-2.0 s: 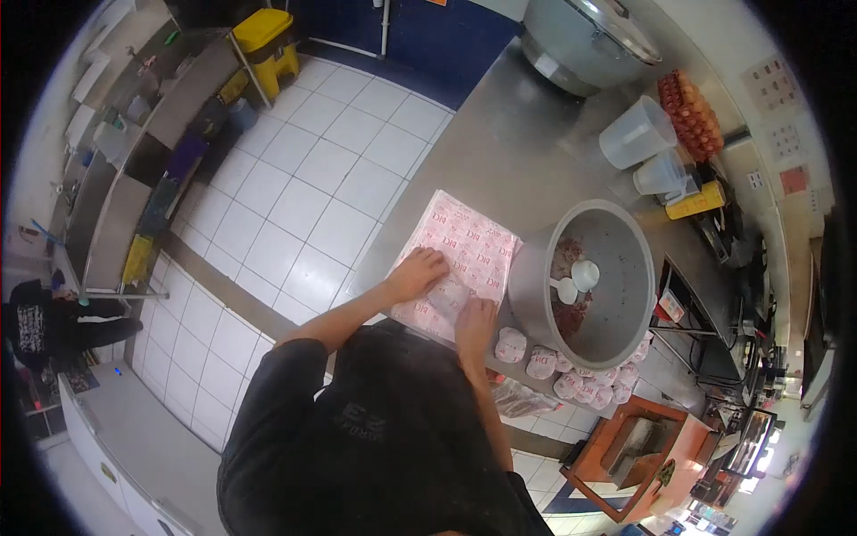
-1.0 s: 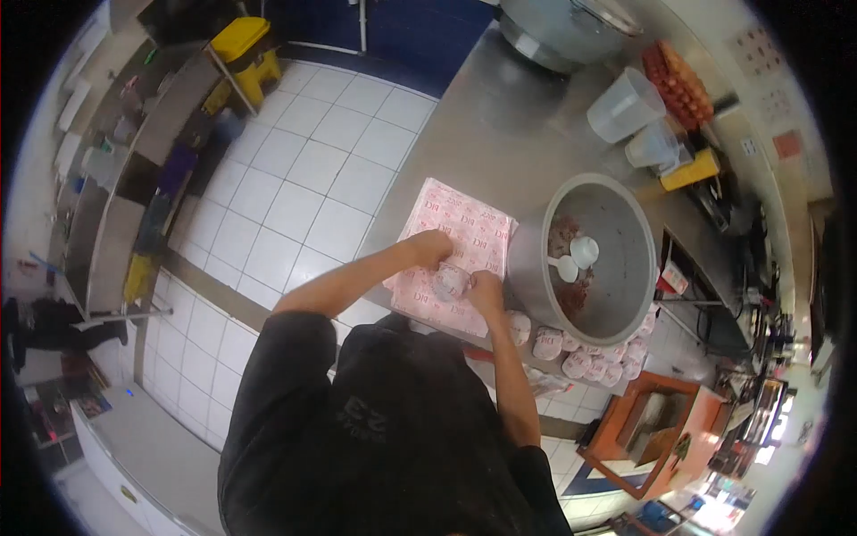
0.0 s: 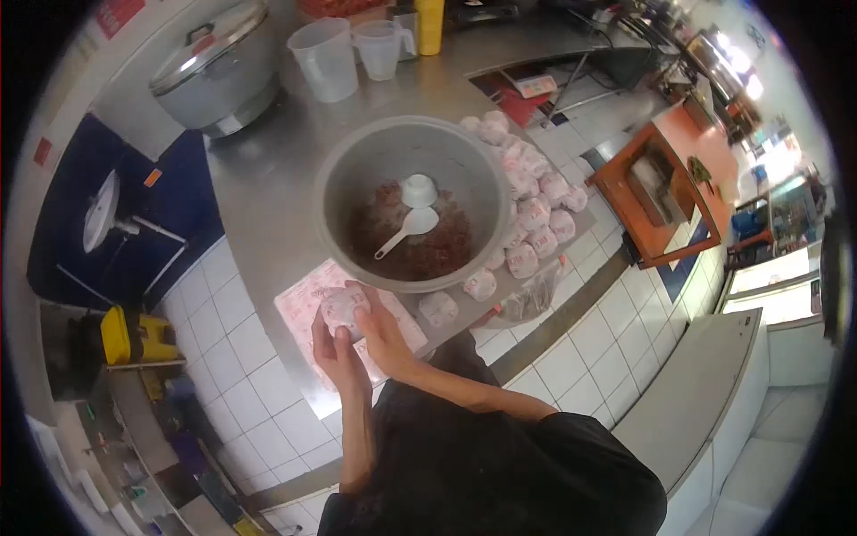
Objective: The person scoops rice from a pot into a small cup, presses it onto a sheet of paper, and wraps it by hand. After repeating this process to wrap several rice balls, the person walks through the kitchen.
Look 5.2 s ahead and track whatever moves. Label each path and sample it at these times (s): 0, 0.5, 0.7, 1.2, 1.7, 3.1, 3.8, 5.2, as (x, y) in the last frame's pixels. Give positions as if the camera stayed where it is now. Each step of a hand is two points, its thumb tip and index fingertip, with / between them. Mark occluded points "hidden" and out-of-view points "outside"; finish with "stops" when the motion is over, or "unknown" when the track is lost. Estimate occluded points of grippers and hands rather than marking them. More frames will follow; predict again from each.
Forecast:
rice ball wrapped in pink-printed paper: (344, 310) (572, 180) (551, 168) (565, 156) hidden hidden hidden hidden
white plastic rice paddle: (410, 228) (410, 228) (414, 224) (362, 205) (393, 207) hidden hidden hidden
left hand: (339, 321)/(332, 300) (466, 202)/(462, 191) (398, 229)/(393, 222) (363, 216)/(358, 215) (384, 223)/(380, 228) outside outside outside
right hand: (356, 310)/(349, 285) (564, 161)/(567, 163) (539, 153)/(550, 156) (551, 144)/(553, 139) (421, 192)/(409, 189) outside/(320, 526) outside outside

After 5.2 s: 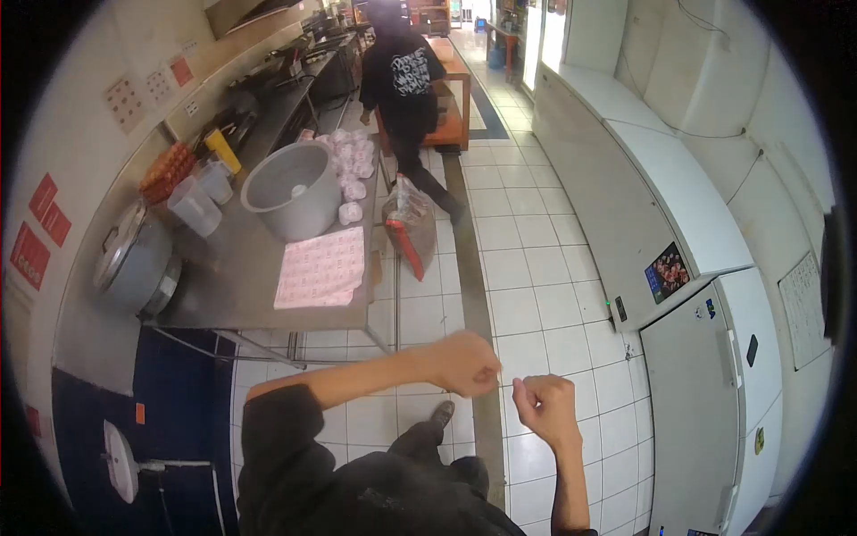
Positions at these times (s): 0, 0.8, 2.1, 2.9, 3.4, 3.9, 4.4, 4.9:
small white cup: (297, 192) (297, 192) (297, 192) (297, 192) (297, 196) (281, 152) (292, 134) (285, 157)
white plastic rice paddle: hidden hidden hidden (298, 156) (291, 199) (284, 193) (277, 174) (271, 152)
left hand: (493, 382)/(472, 372) (468, 527)/(445, 520) (504, 334)/(496, 332) (365, 167)/(360, 166) (292, 216)/(291, 219) (291, 200)/(288, 205) (315, 177)/(315, 181) (289, 166)/(276, 166)
right hand: (518, 377)/(535, 399) (520, 534)/outside (546, 306)/(521, 278) (372, 132)/(368, 129) (297, 191)/(287, 196) (288, 148)/(273, 146) (292, 131)/(285, 129) (280, 147)/(278, 153)

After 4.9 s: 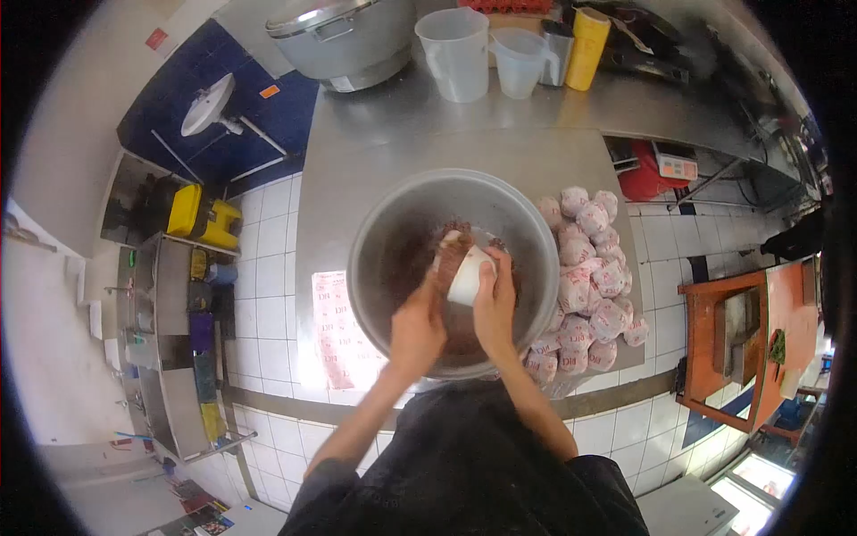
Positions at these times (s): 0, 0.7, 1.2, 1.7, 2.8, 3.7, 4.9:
small white cup: (467, 275) (528, 268) (543, 281) (477, 279) (479, 298) (481, 287) (429, 243)
white plastic rice paddle: (442, 255) (426, 237) (480, 314) (445, 255) (456, 293) (450, 277) hidden
molded portion of red rice: (453, 261) (522, 266) (539, 275) (463, 272) (483, 305) (484, 294) (425, 245)
left hand: (436, 298)/(435, 265) (417, 242)/(413, 240) (473, 308)/(473, 307) (428, 298)/(431, 266) (431, 290)/(426, 312) (431, 286)/(430, 303) (393, 287)/(413, 246)
right hand: (482, 260)/(482, 248) (566, 258)/(543, 239) (576, 280)/(571, 253) (502, 259)/(492, 259) (508, 267)/(483, 260) (514, 263)/(489, 259) (445, 299)/(480, 251)

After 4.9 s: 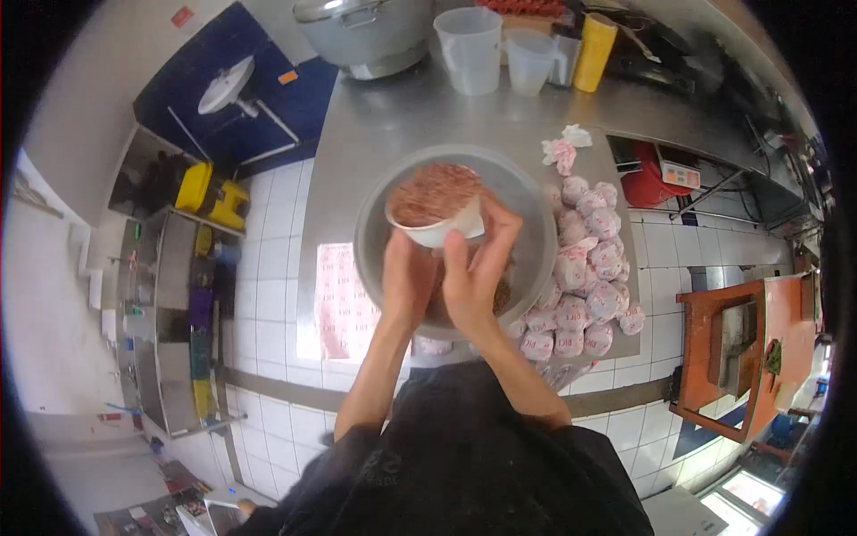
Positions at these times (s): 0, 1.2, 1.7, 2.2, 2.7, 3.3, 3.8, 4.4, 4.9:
small white cup: (435, 208) (381, 310) (382, 307) (420, 242) (467, 252) stops
molded portion of red rice: (433, 194) hidden hidden (360, 319) stops
left hand: (401, 221)/(422, 193) (366, 294)/(364, 293) (362, 329)/(364, 301) (389, 295)/(372, 245) (361, 370)/(357, 349) (351, 349)/(354, 342) stops
right hand: (449, 230)/(482, 194) (380, 364)/(372, 338) (391, 360)/(376, 340) (389, 366)/(383, 350) (381, 361)/(380, 341) (382, 336)/(384, 333) (373, 356)/(369, 338) (363, 350)/(364, 342) (376, 352)/(372, 347)

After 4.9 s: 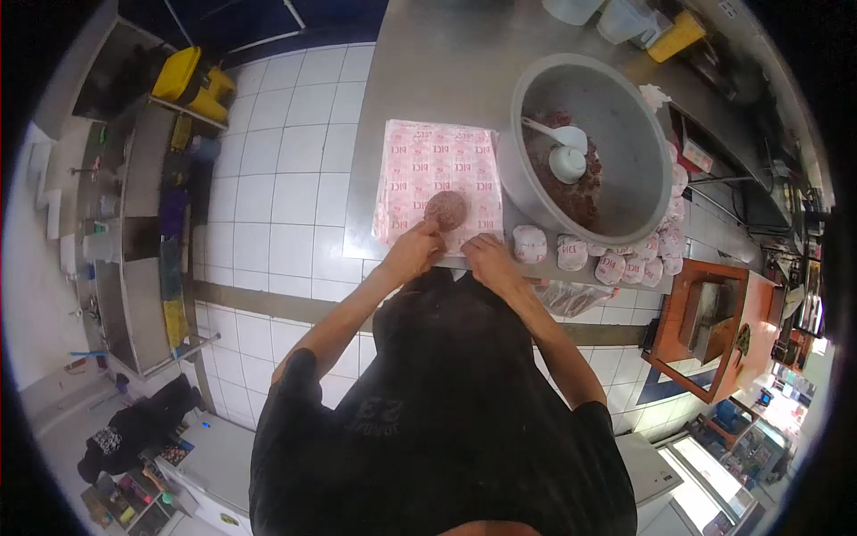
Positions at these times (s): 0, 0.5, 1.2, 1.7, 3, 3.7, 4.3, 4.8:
molded portion of red rice: (446, 210) (446, 210) (446, 210) (446, 210) (445, 235) (442, 235) (444, 222) (439, 233)
pink-printed wrapping paper sheet: (441, 188) (441, 189) (443, 191) (440, 211) (443, 234) (441, 235) (444, 222) (439, 232)
left hand: (441, 250)/(441, 245) (441, 255)/(439, 250) (435, 246)/(436, 240) (425, 261)/(428, 256) (432, 248)/(434, 238) (414, 238)/(420, 225) (422, 208)/(426, 189) (420, 239)/(422, 215)
right hand: (474, 253)/(469, 247) (472, 251)/(464, 240) (496, 241)/(506, 235) (474, 241)/(486, 220) (455, 264)/(456, 248) (462, 243)/(464, 228) (461, 216)/(472, 192) (452, 238)/(460, 220)

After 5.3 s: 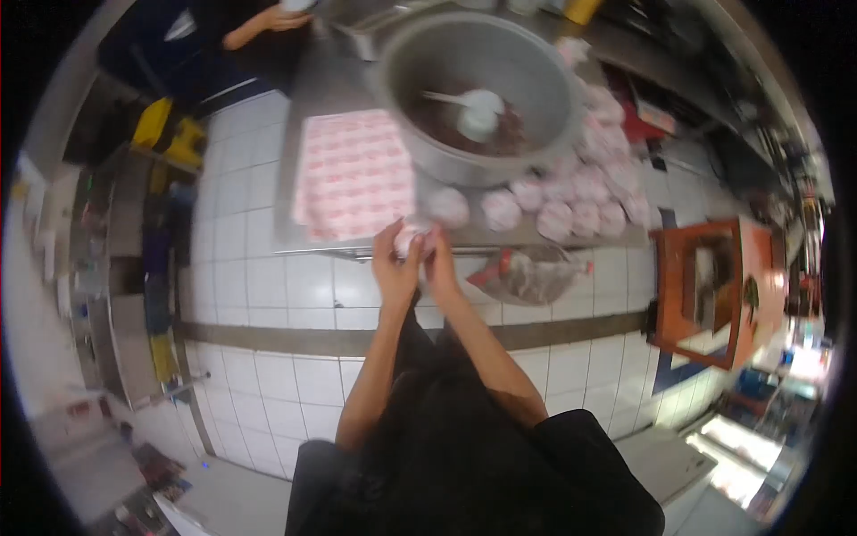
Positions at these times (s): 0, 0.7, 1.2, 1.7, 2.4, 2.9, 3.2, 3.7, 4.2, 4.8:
small white cup: (477, 123) (477, 123) (477, 123) (477, 123) (477, 124) (489, 131) (518, 120) (528, 106) (538, 104) (544, 104)
white plastic rice paddle: (470, 100) (470, 100) (470, 100) (470, 100) (470, 100) (480, 101) (475, 99) (435, 114) (436, 102) (438, 88)
molded portion of red rice: (414, 241) (636, 326) (639, 178) stops
pink-printed wrapping paper sheet: (414, 241) (636, 326) (639, 178) stops
left hand: (418, 234)/(402, 219) (371, 433)/(373, 428) (449, 489)/(451, 487) (509, 444)/(508, 441) (259, 244)/(262, 245) (456, 90)/(459, 88) (449, 95)/(462, 86) (427, 110)/(420, 111) (461, 137)/(464, 131) (432, 77)/(427, 76)
right hand: (439, 224)/(424, 223) (655, 308)/(644, 302) (642, 155)/(639, 158) (639, 158)/(626, 154) (486, 107)/(480, 92) (492, 124)/(488, 85) (531, 92)/(547, 65) (539, 75)/(562, 51) (547, 73)/(572, 51) (552, 70)/(570, 50)

